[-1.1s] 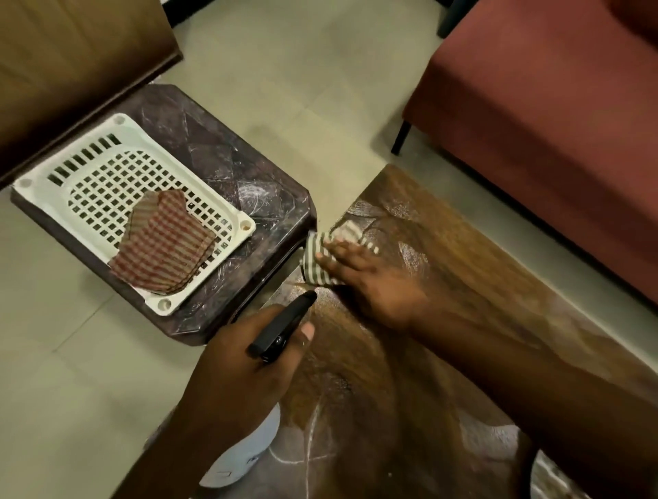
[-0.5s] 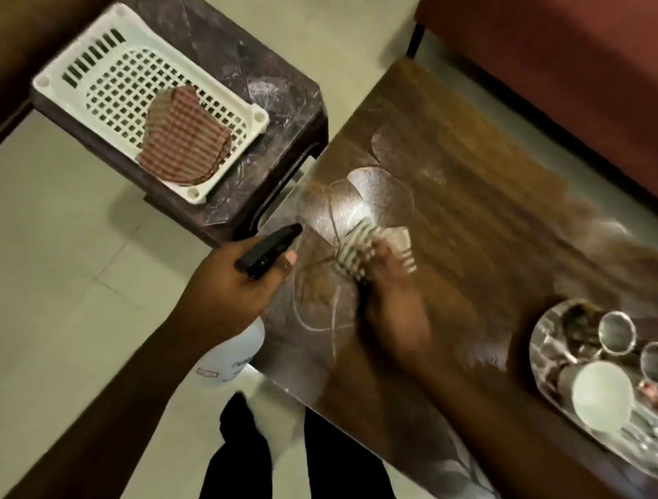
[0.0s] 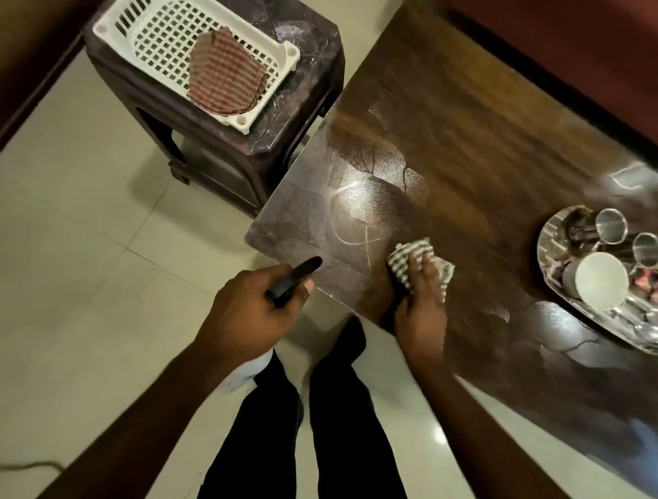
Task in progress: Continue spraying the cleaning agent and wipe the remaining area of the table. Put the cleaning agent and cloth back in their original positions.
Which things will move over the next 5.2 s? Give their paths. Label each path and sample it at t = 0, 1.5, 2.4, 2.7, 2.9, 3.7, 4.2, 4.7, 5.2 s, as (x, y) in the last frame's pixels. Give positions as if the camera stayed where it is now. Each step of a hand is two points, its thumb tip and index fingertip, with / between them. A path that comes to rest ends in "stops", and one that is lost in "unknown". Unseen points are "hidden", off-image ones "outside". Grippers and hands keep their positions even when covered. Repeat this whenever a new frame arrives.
white spray bottle with black nozzle: (250, 367) (214, 332) (225, 314) (208, 304) (196, 293) hidden hidden outside outside
green and white checked cloth: (416, 263) (369, 128) (274, 217) (284, 226) (346, 248) hidden outside outside (198, 18)
left hand: (313, 281)/(307, 277) (248, 239)/(248, 228) (247, 224)/(247, 227) (223, 205)/(229, 214) (209, 156)/(225, 179) unknown
right hand: (409, 300)/(413, 255) (363, 163)/(358, 125) (275, 263)/(252, 245) (306, 248)/(290, 224) (346, 284)/(340, 256) unknown

